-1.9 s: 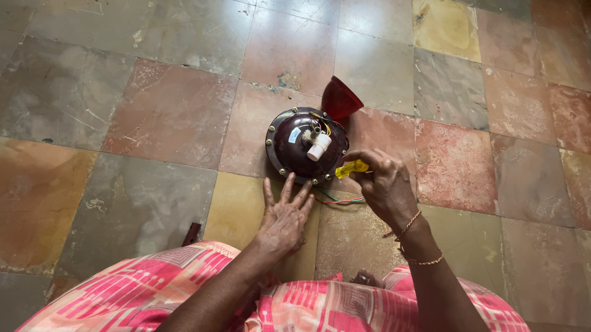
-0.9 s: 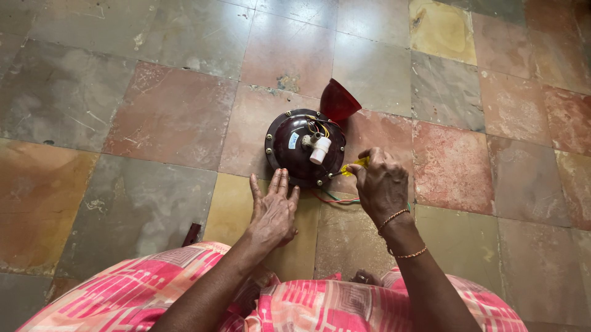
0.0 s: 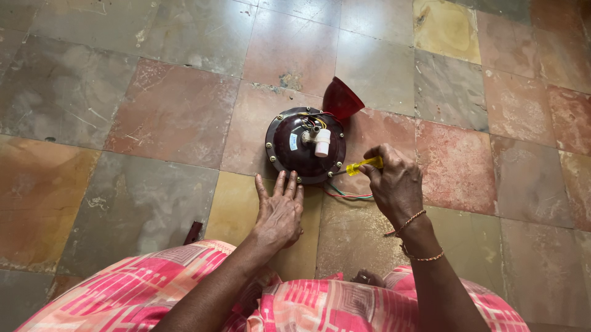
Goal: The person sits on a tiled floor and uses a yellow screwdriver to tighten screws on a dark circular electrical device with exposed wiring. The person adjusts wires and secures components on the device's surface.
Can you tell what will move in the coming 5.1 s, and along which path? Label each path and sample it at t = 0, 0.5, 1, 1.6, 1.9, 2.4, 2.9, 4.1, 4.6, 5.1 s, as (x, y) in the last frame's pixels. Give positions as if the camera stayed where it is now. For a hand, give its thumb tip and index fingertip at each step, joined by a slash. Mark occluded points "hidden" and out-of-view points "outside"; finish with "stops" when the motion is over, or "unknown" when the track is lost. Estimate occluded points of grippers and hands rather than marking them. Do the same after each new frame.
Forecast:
yellow screwdriver: (358, 167) (355, 167) (347, 169) (353, 162) (352, 162) (349, 164) (350, 159) (349, 162) (351, 164) (352, 157)
left hand: (297, 231)/(296, 184) (298, 231)/(298, 184) (297, 233)/(300, 186) (300, 234)/(302, 188) (301, 234)/(303, 187) (300, 234)/(302, 188) (300, 235)/(302, 188) (289, 231)/(300, 189) (296, 239)/(307, 189) (300, 242)/(312, 194)
right hand: (360, 164)/(369, 159) (355, 166)/(364, 158) (354, 170)/(349, 157) (354, 164)/(351, 134) (359, 157)/(364, 143) (354, 157)/(356, 153) (357, 159)/(361, 144) (356, 154)/(357, 145) (363, 156)/(364, 149) (363, 152)/(361, 138)

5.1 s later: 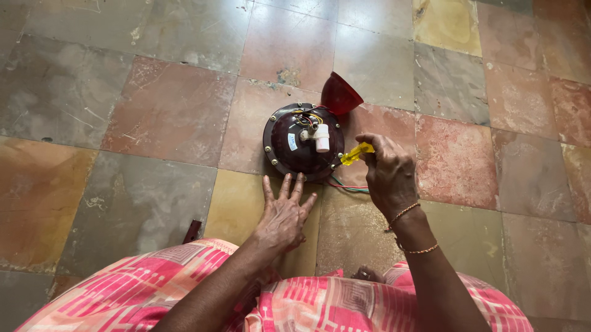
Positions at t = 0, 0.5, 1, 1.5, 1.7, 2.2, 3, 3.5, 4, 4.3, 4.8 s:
yellow screwdriver: (353, 156) (358, 160) (359, 161) (358, 162) (360, 162) (357, 162) (369, 145) (367, 144) (365, 144) stops
left hand: (301, 241)/(313, 193) (299, 240)/(311, 197) (300, 242)/(309, 198) (310, 253)/(325, 209) (305, 230)/(316, 198) (290, 224)/(296, 178) (287, 221)/(298, 172) (296, 220)/(288, 162) (292, 223)/(292, 172) (291, 223)/(294, 171) (289, 218)/(295, 169)
right hand: (364, 150)/(361, 137) (375, 152)/(374, 141) (378, 151)/(378, 143) (361, 153)/(373, 151) (370, 148)/(382, 147) (366, 155)/(367, 147) (381, 146)/(381, 134) (377, 143)/(379, 133) (370, 142)/(376, 132) (365, 140)/(372, 129) (372, 141)/(368, 128)

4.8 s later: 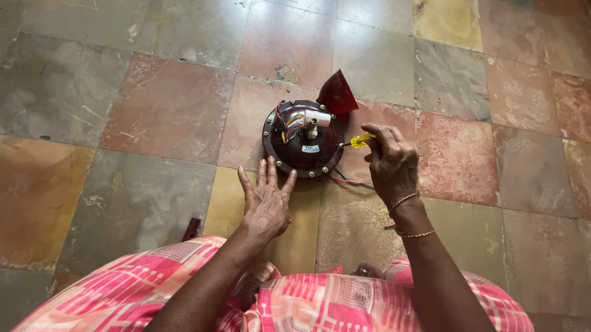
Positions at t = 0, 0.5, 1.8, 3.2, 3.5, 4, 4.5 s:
yellow screwdriver: (359, 141) (360, 141) (368, 140) (336, 168) stops
left hand: (286, 217)/(292, 168) (282, 199)/(294, 172) (296, 230)/(301, 192) (303, 236)/(300, 200) (303, 237)/(300, 200) (304, 236)/(305, 198) (302, 221)/(298, 171)
right hand: (369, 139)/(365, 127) (377, 144)/(366, 125) (381, 135)/(384, 127) (344, 168)/(346, 156) (340, 167)/(342, 157) (324, 171)/(344, 163) (346, 159)/(337, 142)

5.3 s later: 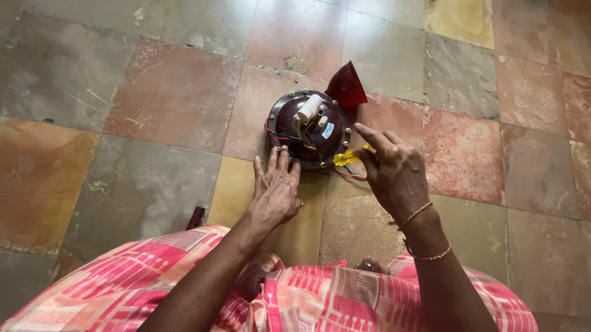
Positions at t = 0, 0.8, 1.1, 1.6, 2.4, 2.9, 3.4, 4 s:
right hand: (358, 153)/(360, 130) (361, 156)/(356, 143) (351, 159)/(354, 142) (355, 157)/(353, 141) (354, 148)/(355, 144) (347, 159)/(360, 131) (346, 160)/(351, 138) (359, 151)/(359, 142)

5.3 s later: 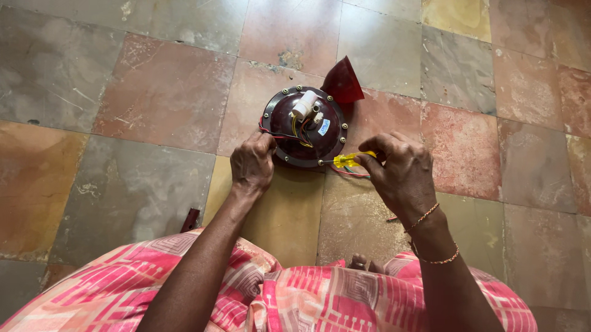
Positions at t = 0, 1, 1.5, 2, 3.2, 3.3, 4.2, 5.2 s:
yellow screwdriver: (348, 160) (350, 187) (347, 184) (351, 181) stops
left hand: (268, 146)/(272, 145) (272, 148)/(271, 147) (279, 149)/(272, 148) (278, 154)/(278, 149) (274, 143)/(270, 148) (283, 147)/(272, 147) (281, 150)/(272, 144) (284, 157)/(278, 148)
right hand: (357, 155)/(364, 147) (357, 168)/(365, 166) (358, 167)/(365, 164) (361, 169)/(367, 164) (362, 171)/(368, 169) (364, 171)/(369, 169) (363, 169)/(369, 167) (364, 164)/(371, 162)

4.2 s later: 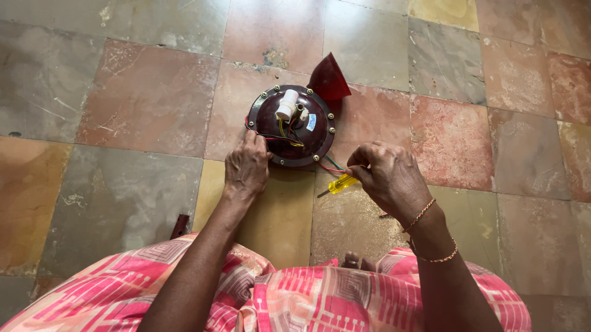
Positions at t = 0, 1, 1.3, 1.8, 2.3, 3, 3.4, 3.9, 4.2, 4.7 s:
yellow screwdriver: (340, 184) (340, 183) (332, 192) (333, 192) (333, 192) (334, 192) (334, 191) (330, 190) stops
left hand: (270, 152)/(261, 146) (273, 159)/(267, 150) (267, 154)/(261, 151) (270, 160)/(263, 151) (265, 157)/(260, 149) (282, 163)/(263, 152) (268, 162)/(264, 154) (268, 152)/(263, 151) (281, 163)/(262, 159) (269, 159)/(264, 153)
right hand: (350, 168)/(355, 166) (350, 163)/(358, 161) (345, 170)/(348, 172) (347, 169)/(350, 172) (346, 170)/(350, 173) (346, 170)/(349, 173) (346, 169)/(349, 173) stops

